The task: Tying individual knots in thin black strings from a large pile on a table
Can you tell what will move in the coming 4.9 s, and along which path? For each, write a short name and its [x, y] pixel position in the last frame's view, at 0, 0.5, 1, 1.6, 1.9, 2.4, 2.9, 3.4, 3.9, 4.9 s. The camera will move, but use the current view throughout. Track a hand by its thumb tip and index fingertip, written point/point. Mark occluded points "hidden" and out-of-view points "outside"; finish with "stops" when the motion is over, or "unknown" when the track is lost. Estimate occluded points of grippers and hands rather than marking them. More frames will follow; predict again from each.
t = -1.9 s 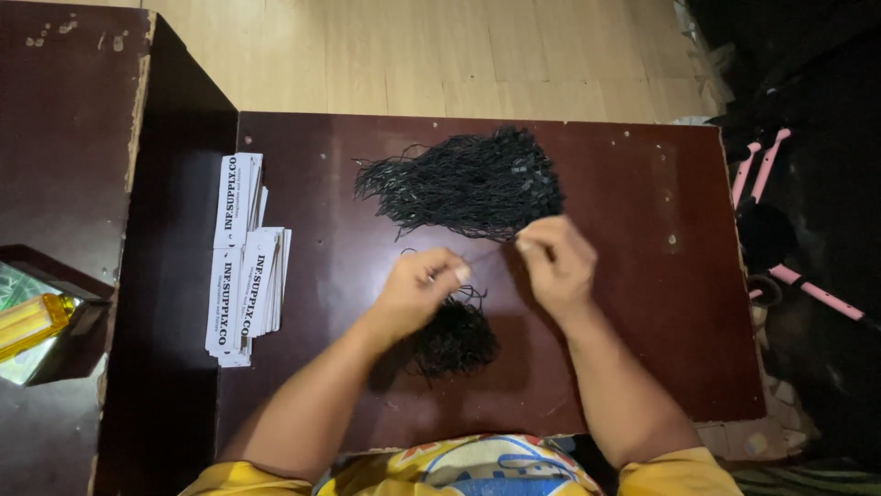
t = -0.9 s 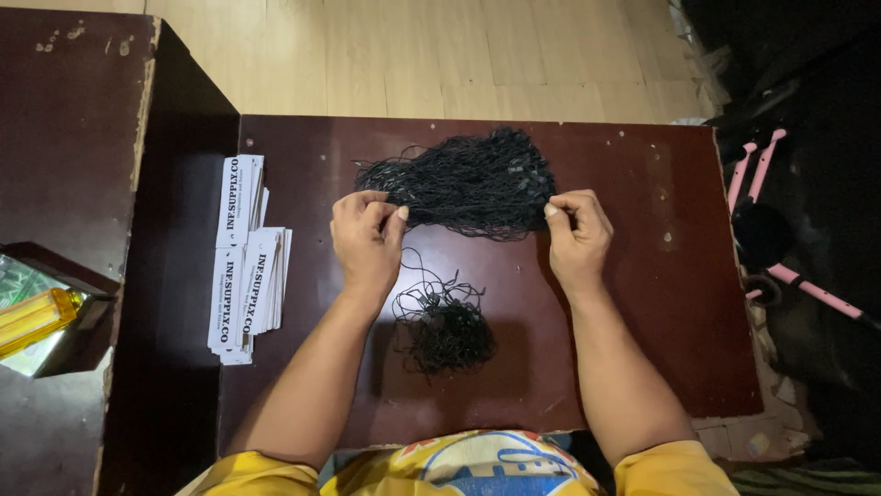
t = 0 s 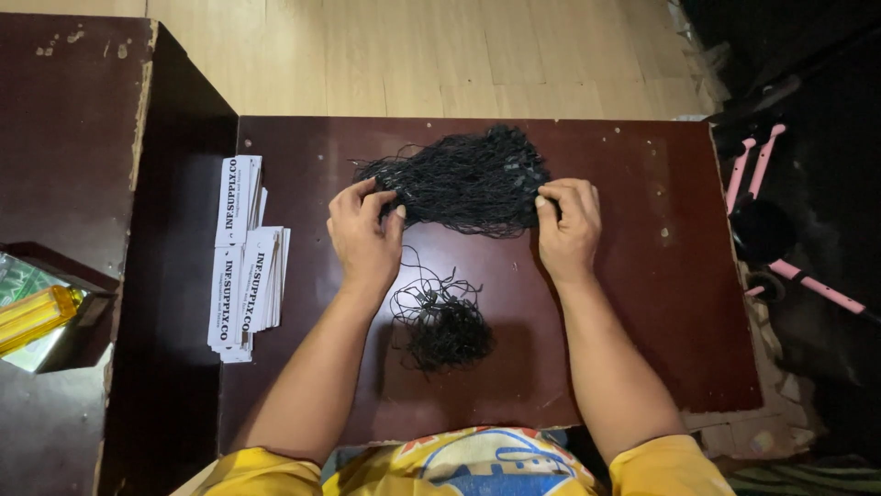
thin black string: hidden hidden [428, 293] [436, 286] [451, 278] [464, 273] [467, 279] [466, 271] [459, 269] [472, 264]
left hand: [399, 211]/[391, 201] [399, 212]/[393, 197] [401, 212]/[396, 200] [400, 214]/[396, 202] [436, 238]/[438, 227] [461, 281]/[464, 266] [468, 289]/[464, 278] [460, 277]/[459, 281] [448, 259]/[444, 267] [461, 272]/[449, 271]
right hand: [542, 193]/[541, 193] [444, 277]/[446, 281] [427, 296]/[443, 294] [436, 291]/[449, 291] [460, 272]/[457, 272] [470, 263]/[469, 261] [470, 265]/[472, 264] [481, 256]/[473, 259] [477, 263]/[473, 264] [494, 244]/[498, 244]

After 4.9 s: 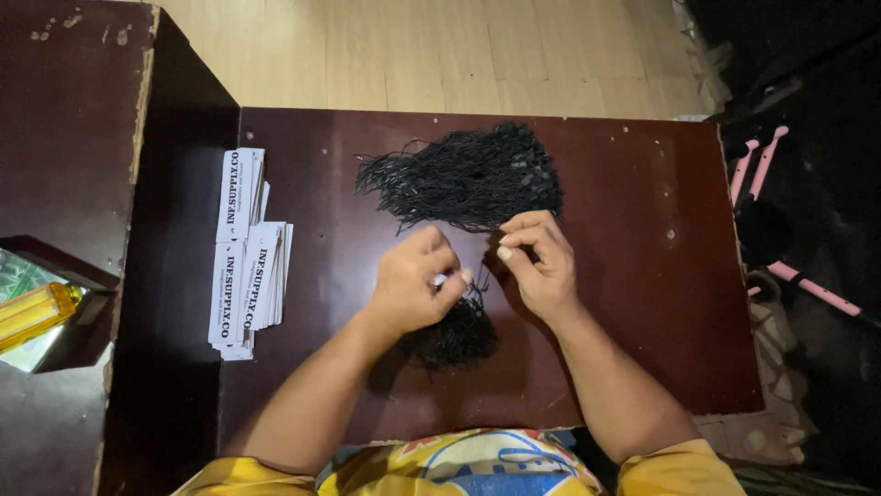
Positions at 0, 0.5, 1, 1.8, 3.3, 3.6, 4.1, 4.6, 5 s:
thin black string: [479, 265] [496, 253] [484, 211] [481, 198] hidden hidden hidden hidden hidden
thin black string: hidden hidden hidden hidden hidden [429, 298] [453, 276] [472, 271] [470, 269]
left hand: [469, 273]/[455, 271] [479, 281]/[483, 284] [413, 216]/[411, 216] [406, 205]/[400, 192] [426, 232]/[438, 218] [428, 233]/[439, 221] [453, 256]/[465, 240] [471, 277]/[475, 264] [466, 274]/[472, 273]
right hand: [502, 244]/[506, 245] [526, 227]/[532, 229] [560, 197]/[566, 194] [556, 189]/[560, 186] [426, 317]/[436, 313] [426, 319]/[439, 318] [465, 286]/[459, 287] [480, 266]/[477, 264] [489, 261]/[481, 260]

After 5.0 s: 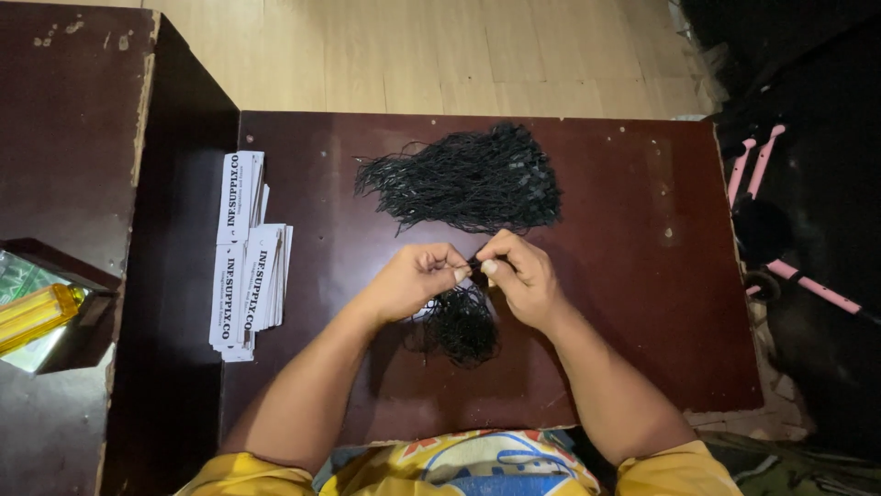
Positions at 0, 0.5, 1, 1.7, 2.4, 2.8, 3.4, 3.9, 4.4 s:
thin black string: [468, 269] [471, 270] [480, 270] [472, 232] [474, 206] [474, 206] [475, 207] [475, 206] [472, 197]
left hand: [464, 274]/[470, 273] [457, 273]/[459, 267] [479, 284]/[479, 268] [414, 226]/[420, 230] [393, 203]/[392, 205] stops
right hand: [487, 260]/[479, 260] [491, 260]/[496, 261] [489, 256]/[483, 258] [529, 232]/[529, 227] [552, 203]/[554, 200] [553, 205]/[554, 201] [556, 208]/[566, 200] [555, 208]/[563, 201] [542, 205]/[546, 178]

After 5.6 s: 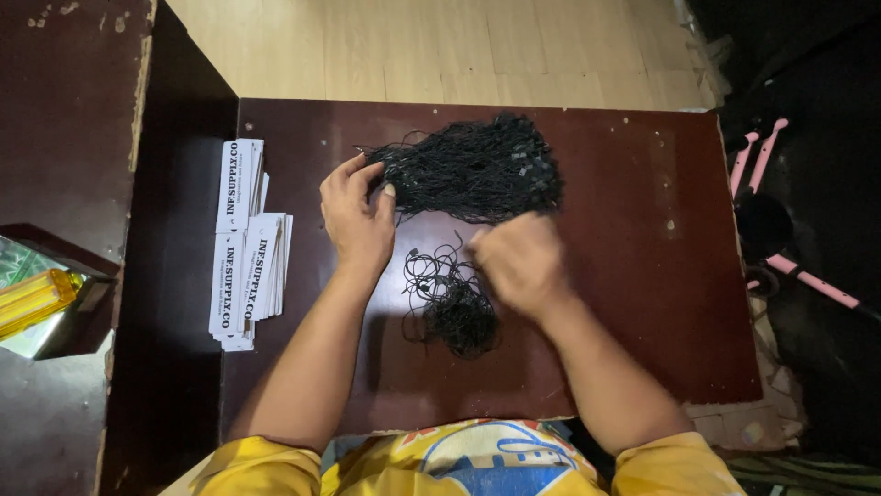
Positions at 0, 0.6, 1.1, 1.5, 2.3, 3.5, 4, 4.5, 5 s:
thin black string: hidden [436, 279] [467, 259] [474, 252] [476, 266] [471, 191] hidden hidden hidden
left hand: [390, 191]/[381, 170] [391, 190]/[384, 172] [464, 256]/[466, 228] [461, 260]/[463, 259] [477, 282]/[481, 249] [401, 193]/[398, 196] [401, 193]/[399, 188] stops
right hand: [478, 246]/[474, 245] [435, 280]/[449, 283] [475, 262]/[472, 260] [494, 247]/[491, 240] [485, 253]/[478, 261] [540, 196]/[541, 171] [532, 200]/[539, 170] stops

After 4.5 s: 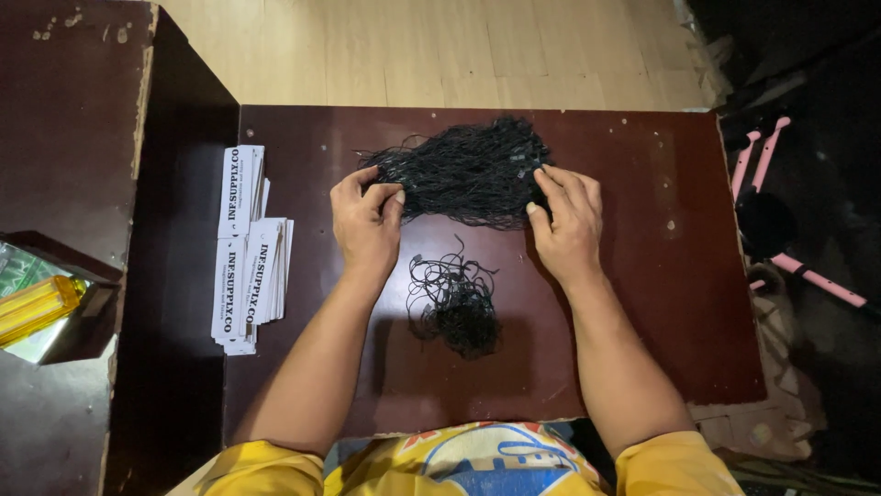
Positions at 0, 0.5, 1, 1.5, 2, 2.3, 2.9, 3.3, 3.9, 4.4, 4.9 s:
thin black string: hidden hidden hidden [460, 287] [470, 282] [462, 272] [460, 271] [457, 264] [459, 274] [466, 269] [485, 264]
left hand: [398, 196]/[398, 191] [399, 196]/[397, 190] [399, 197]/[392, 183] [399, 195]/[393, 182] [401, 198]/[398, 187] [452, 253]/[450, 251] [434, 264]/[431, 256] [431, 249]/[425, 257] [462, 258]/[462, 251] [462, 260]/[467, 247] [477, 282]/[479, 277]
right hand: [530, 201]/[535, 173] [530, 201]/[535, 174] [532, 203]/[534, 179] [465, 297]/[471, 293] [481, 284]/[478, 273] [480, 288]/[475, 274] [484, 280]/[479, 277] [489, 263]/[477, 261] [457, 287]/[467, 274] [463, 275]/[473, 265] [495, 243]/[507, 245]

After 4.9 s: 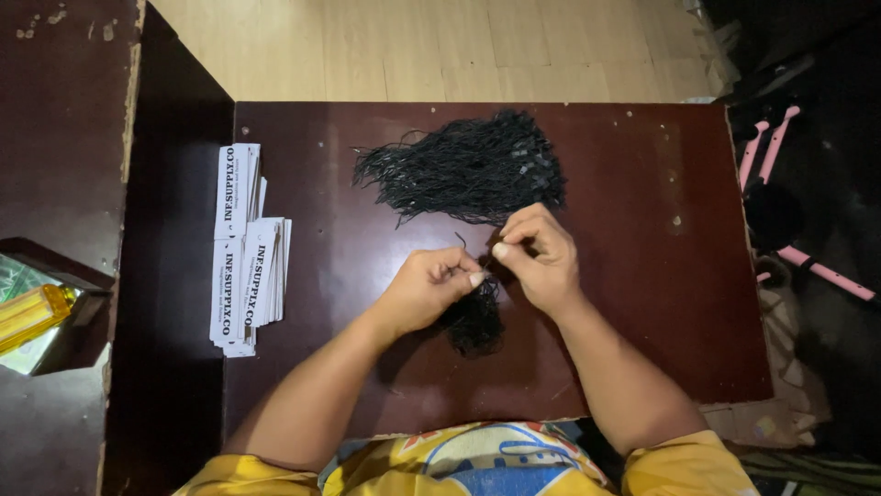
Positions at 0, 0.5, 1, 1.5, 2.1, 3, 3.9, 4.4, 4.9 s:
thin black string: [486, 263] [475, 269] [481, 275] [488, 208] [480, 198] [475, 198] hidden hidden hidden
left hand: [478, 281]/[480, 276] [455, 287]/[454, 289] [485, 285]/[486, 242] [417, 215]/[418, 213] [399, 199]/[394, 201] [396, 194]/[390, 198] [393, 194]/[387, 194] [392, 193]/[380, 180] [394, 194]/[386, 182]
right hand: [496, 242]/[508, 244] [497, 238]/[500, 240] [481, 262]/[482, 261] [566, 193]/[569, 193] [563, 192]/[569, 186] [555, 193]/[563, 190] [529, 201]/[536, 172] [529, 209]/[528, 191] [491, 285]/[499, 280]

